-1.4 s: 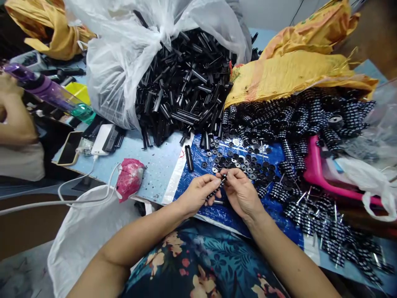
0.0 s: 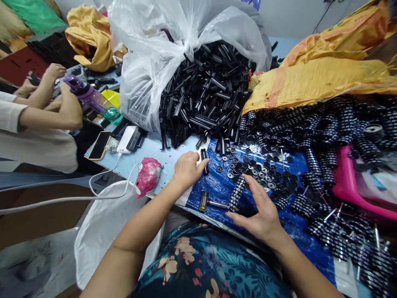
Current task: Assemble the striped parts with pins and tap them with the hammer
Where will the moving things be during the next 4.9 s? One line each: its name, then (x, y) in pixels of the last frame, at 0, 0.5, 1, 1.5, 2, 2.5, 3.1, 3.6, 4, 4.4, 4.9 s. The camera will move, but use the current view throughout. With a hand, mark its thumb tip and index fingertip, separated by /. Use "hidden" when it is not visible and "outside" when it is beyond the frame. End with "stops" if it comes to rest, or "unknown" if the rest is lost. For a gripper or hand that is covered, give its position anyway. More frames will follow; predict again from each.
small hammer with yellow tip: (227, 207) (227, 207) (227, 207) (238, 200) (211, 208) (232, 204) (241, 204) stops
striped stack of discs: (237, 195) (227, 193) (224, 201) (195, 205) (167, 209) (138, 214) hidden hidden hidden hidden hidden
black plastic sleeve: (205, 161) (212, 170) (218, 199) (201, 179) (203, 181) (143, 212) hidden hidden hidden hidden hidden
black plastic sleeve: hidden hidden hidden hidden hidden hidden (184, 146) (204, 168) (203, 159) (227, 174) (227, 183)
striped stack of discs: hidden hidden hidden hidden hidden hidden hidden hidden (249, 163) (246, 187) (238, 179)
black plastic sleeve: hidden hidden hidden hidden hidden hidden (224, 154) (224, 171) stops
left hand: (213, 164)/(206, 168) (212, 160)/(214, 168) (228, 190)/(224, 188) (204, 185)/(201, 181) (208, 190)/(200, 181) (173, 198)/(172, 190) (181, 151)/(181, 155) (203, 167)/(201, 165) (212, 156)/(208, 155) (229, 177)/(229, 182) (244, 192)/(238, 187)
right hand: (225, 210)/(242, 177) (221, 209)/(240, 175) (219, 215)/(230, 185) (241, 208)/(235, 199) (217, 210)/(210, 200) (231, 203)/(231, 196) (226, 166)/(225, 166) (259, 145)/(263, 141) (254, 169)/(254, 162) (254, 169)/(240, 174) (247, 180)/(239, 168)

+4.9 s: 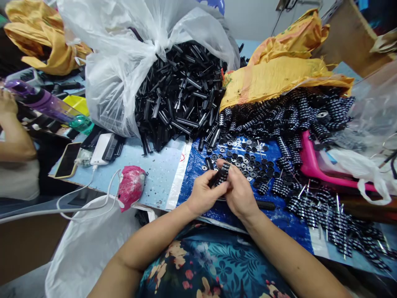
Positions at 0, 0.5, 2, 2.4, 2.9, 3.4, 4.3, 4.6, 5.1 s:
small hammer with yellow tip: (225, 199) (225, 199) (216, 209) (225, 205) (231, 201) stops
black plastic sleeve: (213, 179) (206, 187) (163, 197) hidden hidden hidden hidden hidden hidden
striped stack of discs: (222, 174) (210, 187) hidden hidden hidden hidden hidden hidden hidden
black plastic sleeve: (210, 165) (210, 165) (210, 165) (209, 172) (194, 163) (193, 168) (218, 182) (212, 183) (207, 197)
striped stack of discs: hidden hidden hidden hidden hidden (253, 127) (229, 175) (221, 185) (211, 195)
left hand: (229, 185)/(223, 182) (209, 173)/(211, 180) (167, 200)/(161, 195) (211, 176)/(205, 176) (193, 166)/(191, 165) (190, 168)/(185, 167) (232, 187)/(224, 186) (216, 181)/(215, 188) (216, 186)/(214, 184)
right hand: (230, 173)/(222, 162) (210, 203)/(217, 177) (224, 213)/(219, 206) (227, 194)/(225, 189) (236, 131)/(238, 126) (249, 128)/(251, 123) (235, 175)/(226, 163) (216, 204)/(230, 174) (206, 213)/(219, 177)

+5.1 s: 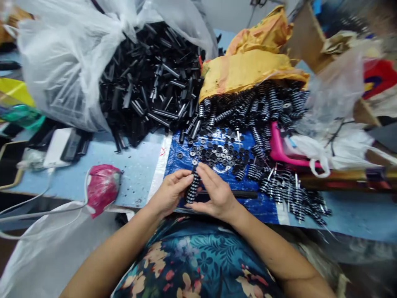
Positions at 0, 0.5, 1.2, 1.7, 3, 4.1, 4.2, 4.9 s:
small hammer with yellow tip: (207, 193) (213, 180) (196, 199) (204, 192) (204, 192) (204, 192) (204, 192) (208, 178)
black plastic sleeve: (188, 189) (176, 176) (172, 174) hidden hidden hidden hidden hidden
black plastic sleeve: hidden hidden hidden (193, 127) (181, 174) (187, 183) (187, 185) (172, 175)
striped stack of discs: hidden hidden hidden hidden (213, 169) (191, 183) (191, 184) hidden
left hand: (197, 178)/(196, 176) (180, 183)/(176, 179) (168, 187)/(163, 182) (194, 135)/(188, 135) (186, 170)/(185, 171) (189, 171)/(194, 176) (192, 174)/(195, 173) (175, 182)/(170, 178)
right hand: (189, 205)/(200, 169) (217, 187)/(214, 183) (199, 202)/(193, 194) (207, 166)/(204, 164) (216, 151)/(204, 158) (187, 202)/(197, 171) (187, 200)/(196, 170) (209, 186)/(207, 180)

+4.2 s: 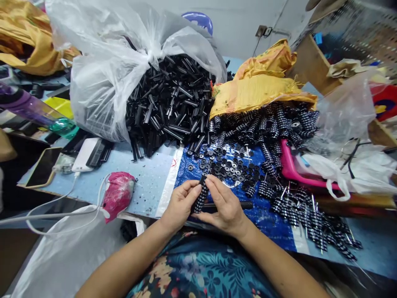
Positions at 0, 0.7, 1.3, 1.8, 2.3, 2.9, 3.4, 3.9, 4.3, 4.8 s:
small hammer with yellow tip: (213, 205) (217, 191) (199, 209) (214, 205) stops
black plastic sleeve: (197, 197) (181, 186) (180, 182) hidden hidden hidden hidden hidden hidden hidden
striped stack of discs: hidden hidden hidden hidden (235, 134) (190, 201) (191, 205) (184, 224) (176, 213) (169, 197)
left hand: (202, 186)/(204, 185) (184, 193)/(179, 189) (177, 192)/(174, 190) (164, 210)/(166, 208) (185, 195)/(184, 198) (193, 188)/(196, 183) (197, 199)/(193, 189) (186, 212)/(183, 208) (180, 194)/(180, 194) (173, 181)/(174, 183)
right hand: (195, 212)/(207, 182) (218, 200)/(215, 193) (201, 212)/(199, 206) (233, 147)/(242, 134) (231, 138)/(240, 123) (186, 213)/(184, 191) (191, 221)/(189, 195) (195, 214)/(192, 194) (198, 204)/(193, 196) (211, 155)/(208, 151)

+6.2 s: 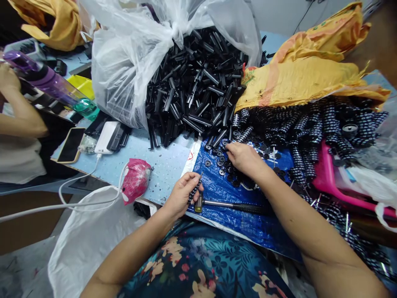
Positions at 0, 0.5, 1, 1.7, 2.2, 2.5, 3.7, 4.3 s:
striped stack of discs: (194, 190) (194, 191) (195, 188) (208, 195) (220, 199) (219, 200) (226, 198) (234, 203)
short striped disc piece: hidden hidden (225, 158) (227, 189) (231, 196) (231, 198) hidden hidden
left hand: (202, 177)/(200, 178) (202, 178)/(200, 180) (204, 176)/(203, 177) (222, 196)/(217, 191) (227, 201)/(221, 195) (226, 202)/(221, 196) (225, 142)/(222, 144) (234, 184)/(226, 181)
right hand: (229, 152)/(226, 151) (227, 147)/(222, 144) (221, 160)/(219, 157) (225, 196)/(220, 186) (230, 201)/(224, 191) (229, 204)/(223, 194) (219, 217)/(231, 179) (226, 219)/(245, 188)

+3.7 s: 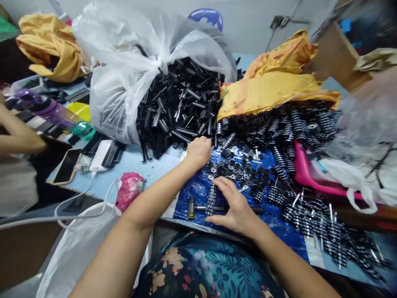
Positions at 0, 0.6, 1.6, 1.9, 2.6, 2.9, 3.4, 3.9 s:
small hammer with yellow tip: (222, 209) (222, 209) (227, 202) (214, 194) (231, 207) stops
striped stack of discs: (212, 199) (217, 203) hidden hidden (127, 239) hidden hidden hidden
black plastic sleeve: hidden (204, 189) (188, 187) (186, 186) (134, 236) hidden hidden hidden
clear plastic bag: (367, 120) (367, 120) (367, 120) (367, 120) (367, 120) (367, 120) (367, 120) (392, 97)
left hand: (209, 149)/(208, 152) (215, 186)/(211, 184) (192, 193)/(189, 188) (195, 195)/(189, 190) (150, 237)/(152, 224) (193, 179)/(189, 181) (217, 172)/(214, 171) (221, 183)/(217, 184)
right hand: (207, 219)/(214, 181) (213, 220)/(223, 187) (227, 208)/(222, 202) (214, 200)/(212, 196) (227, 208)/(226, 203) (231, 162)/(230, 159) (232, 146)/(227, 142) (375, 105)/outside

